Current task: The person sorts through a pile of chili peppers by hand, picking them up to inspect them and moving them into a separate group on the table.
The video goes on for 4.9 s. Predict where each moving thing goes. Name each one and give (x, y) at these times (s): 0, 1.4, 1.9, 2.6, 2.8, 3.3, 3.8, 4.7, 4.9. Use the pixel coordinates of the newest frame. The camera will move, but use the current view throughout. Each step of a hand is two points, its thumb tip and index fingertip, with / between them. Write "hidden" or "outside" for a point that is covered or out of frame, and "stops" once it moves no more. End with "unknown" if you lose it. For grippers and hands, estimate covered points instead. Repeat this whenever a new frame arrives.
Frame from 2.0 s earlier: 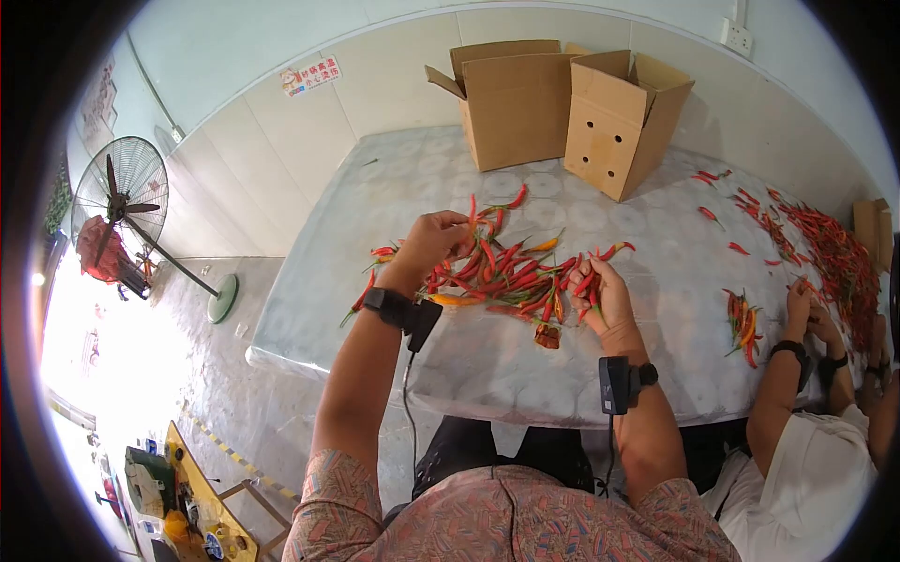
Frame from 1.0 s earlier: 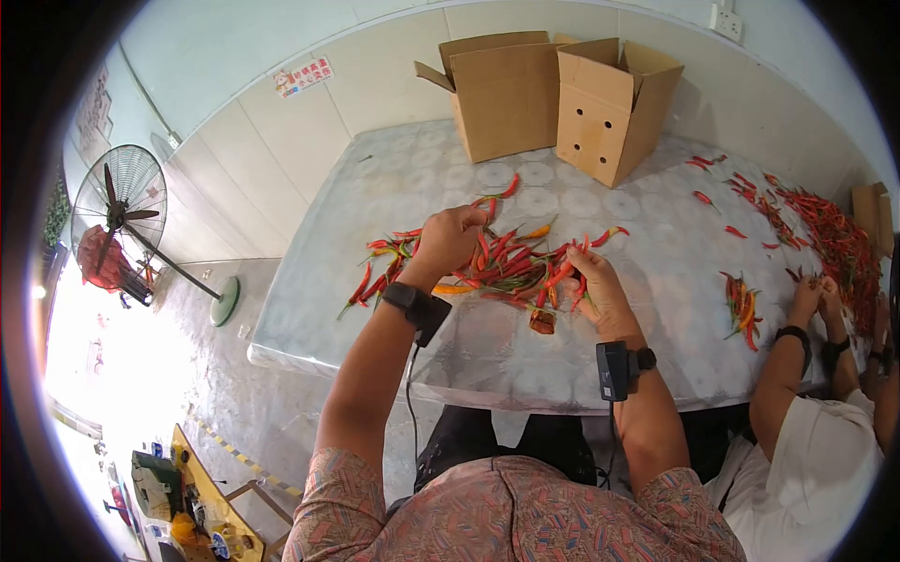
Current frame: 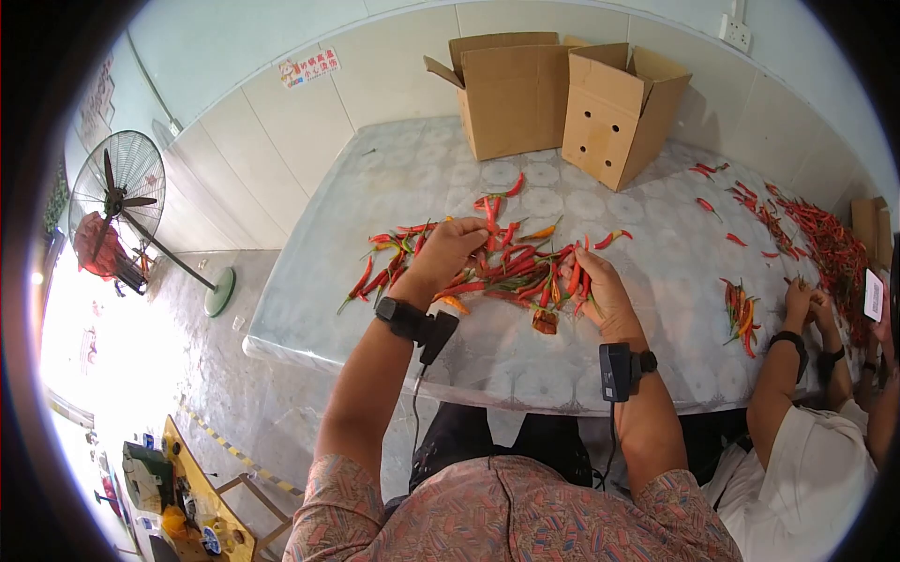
bunch of red chilies: (579, 278) (576, 281) (578, 280) (576, 280) (579, 278) (574, 280) (603, 272) stops
pile of red and green chilies: (489, 264) (489, 264) (489, 264) (489, 264) (489, 264) (489, 264) (466, 265) (457, 240) (429, 234)
left hand: (486, 232)/(497, 234) (424, 266)/(430, 257) (410, 267)/(416, 258) (412, 248)/(423, 246) (431, 248)/(441, 244) (538, 277)/(539, 262) (541, 298)/(545, 284) (458, 269)/(451, 267) (454, 254)/(452, 256)
right hand: (581, 246)/(572, 261) (576, 253)/(574, 262) (577, 253)/(575, 263) (578, 251)/(575, 263) (581, 251)/(576, 263) (575, 256)/(564, 257) (610, 244)/(601, 247) stops

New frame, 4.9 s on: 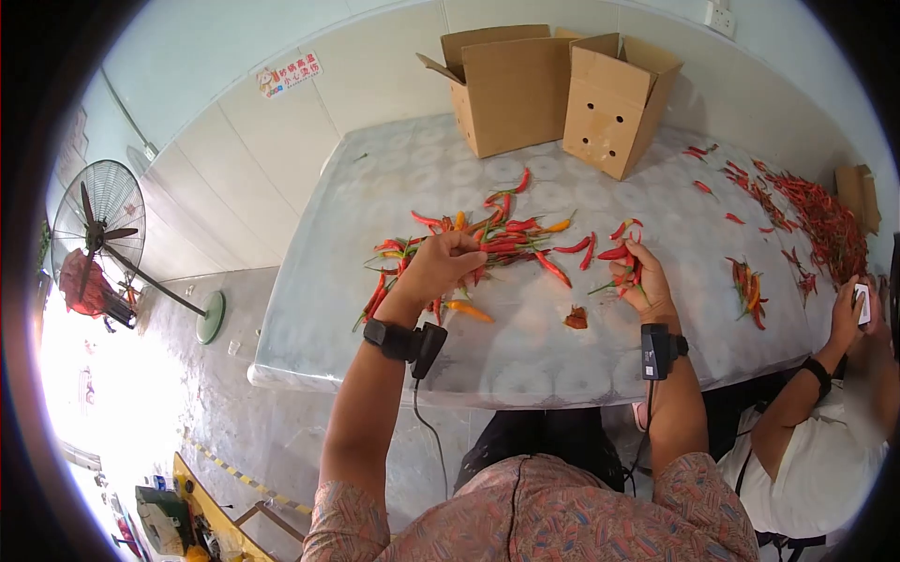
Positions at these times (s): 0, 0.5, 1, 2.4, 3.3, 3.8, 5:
bunch of red chilies: (623, 264) (622, 266) (619, 263) (640, 253) (634, 254) stops
pile of red and green chilies: (478, 244) (478, 244) (478, 244) (478, 244) (457, 243) (457, 244) (434, 238)
left hand: (483, 257)/(479, 259) (460, 259)/(462, 257) (547, 247)/(544, 243) (557, 251)/(564, 238) (474, 246)/(476, 240) (448, 245)/(445, 246) (404, 265)/(399, 271)
right hand: (630, 239)/(621, 243) (628, 239)/(620, 246) (616, 240)/(611, 246) (651, 229)/(645, 235) (643, 229)/(636, 236) stops

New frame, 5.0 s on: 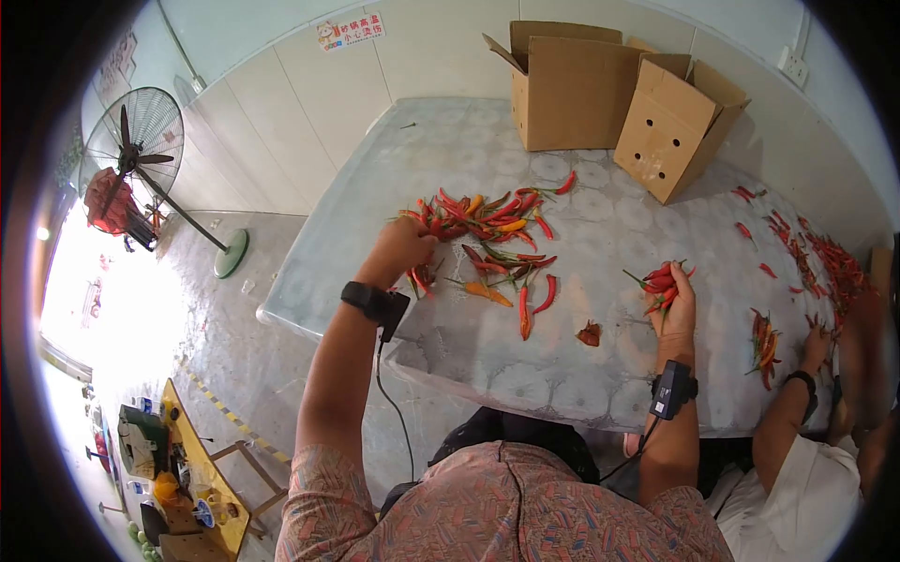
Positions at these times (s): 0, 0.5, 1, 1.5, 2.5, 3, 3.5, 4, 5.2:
bunch of red chilies: (661, 285) (661, 285) (660, 283) (661, 284) (661, 284) (659, 286) (651, 285) (641, 286) (749, 46)
pile of red and green chilies: (464, 225) (451, 216) (451, 216) (451, 216) (422, 210) (433, 216) stops
left hand: (430, 243)/(425, 248) (431, 285)/(434, 284) (496, 292)/(509, 265) (530, 313)/(544, 303) (462, 228)/(474, 218) (453, 300)/(458, 289) (629, 273)/(631, 260) (620, 282)/(622, 281) (599, 261)/(607, 263)
right hand: (676, 261)/(667, 266) (675, 262)/(666, 265) (673, 260)/(664, 264) (677, 262)/(667, 265) (674, 262)/(666, 266) (675, 261)/(666, 267) (666, 262)/(655, 264) (646, 266)/(633, 264) (745, 36)/(758, 48)

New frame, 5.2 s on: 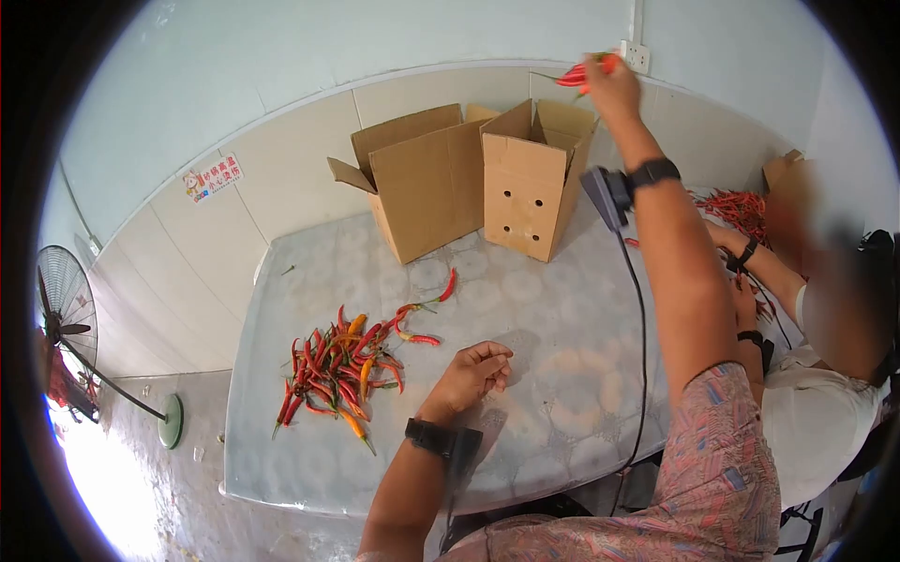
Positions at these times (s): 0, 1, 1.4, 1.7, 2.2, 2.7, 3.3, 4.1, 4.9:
small bunch of mixed-color chilies: hidden (629, 324) (487, 349) stops
left hand: (502, 357)/(510, 355) (497, 356)/(506, 355) (465, 338)/(470, 335) (469, 340)/(474, 336) (469, 340)/(475, 337) (465, 338)/(470, 335) (479, 362)/(489, 346) (470, 337)/(476, 342) (472, 349)/(474, 342)
right hand: (579, 65)/(595, 68) (626, 339)/(624, 319) (523, 339)/(511, 323) (526, 349)/(515, 333) (518, 340)/(509, 347) (511, 356)/(508, 347) (514, 366)/(514, 356) (507, 357)/(508, 354) (517, 335)/(517, 340)

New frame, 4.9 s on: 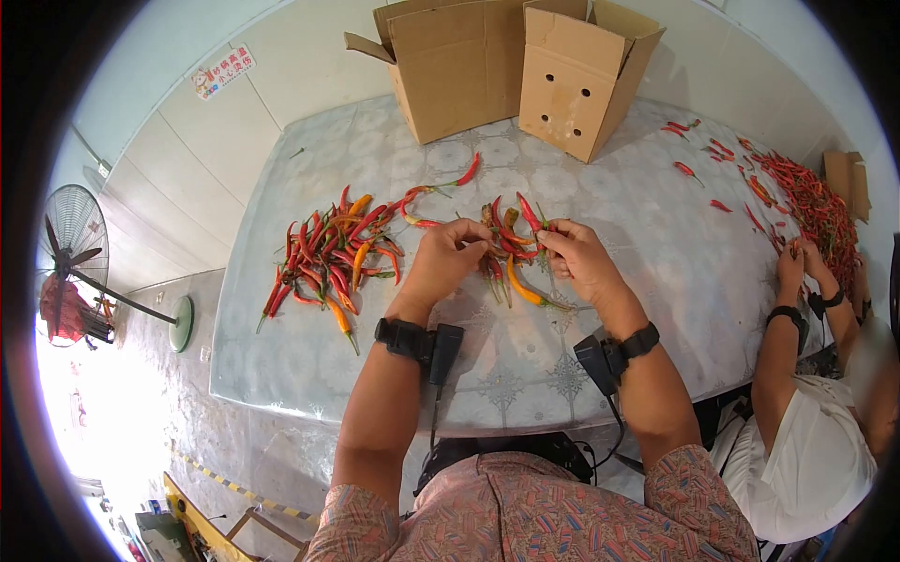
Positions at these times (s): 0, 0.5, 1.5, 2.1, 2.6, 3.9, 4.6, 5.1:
small handful of red chilies: (541, 229) (556, 239) (540, 258) (567, 231) (557, 242) (543, 248) (539, 254) (559, 235)
left hand: (485, 242)/(489, 235) (475, 245)/(478, 238) (484, 254)/(487, 239) (476, 241)/(477, 224) (474, 240)/(480, 233) (485, 282)/(488, 271) (493, 254)/(497, 244) (475, 227)/(478, 225)
right hand: (540, 233)/(540, 240) (549, 223)/(549, 234) (526, 273)/(528, 255) (556, 233)/(559, 228) (534, 250)/(541, 240) (531, 262)/(527, 244) (531, 268)/(526, 249) (551, 225)/(555, 234)

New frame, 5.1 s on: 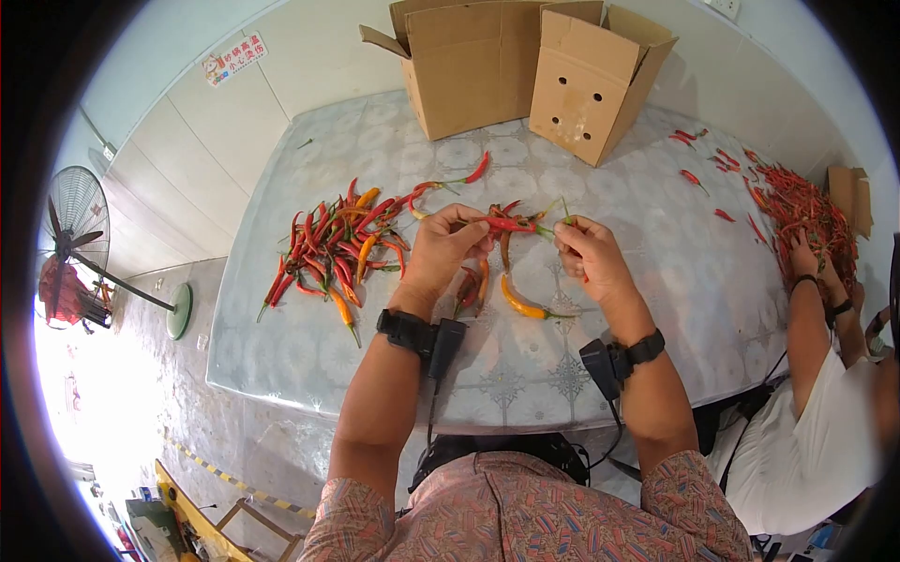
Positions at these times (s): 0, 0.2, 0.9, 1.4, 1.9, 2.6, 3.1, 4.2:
small bunch of mixed-color chilies: (496, 256) (496, 256) (496, 256) (496, 256) (496, 256) (501, 258) (445, 250) (418, 262)
curved red chili: (480, 169) (480, 169) (480, 169) (496, 190) (503, 207) hidden hidden hidden
left hand: (484, 224)/(486, 223) (480, 219)/(483, 217) (487, 214)/(488, 200) (467, 208)/(473, 192) (477, 213)/(478, 205) (500, 309)/(505, 296) (511, 251)/(526, 229) (402, 273)/(408, 245)
right hand: (560, 226)/(563, 235) (555, 224)/(558, 237) (561, 215)/(554, 232) (559, 216)/(552, 240) (561, 215)/(553, 240) (567, 212)/(562, 235) (571, 210)/(564, 233) (555, 219)/(558, 241)

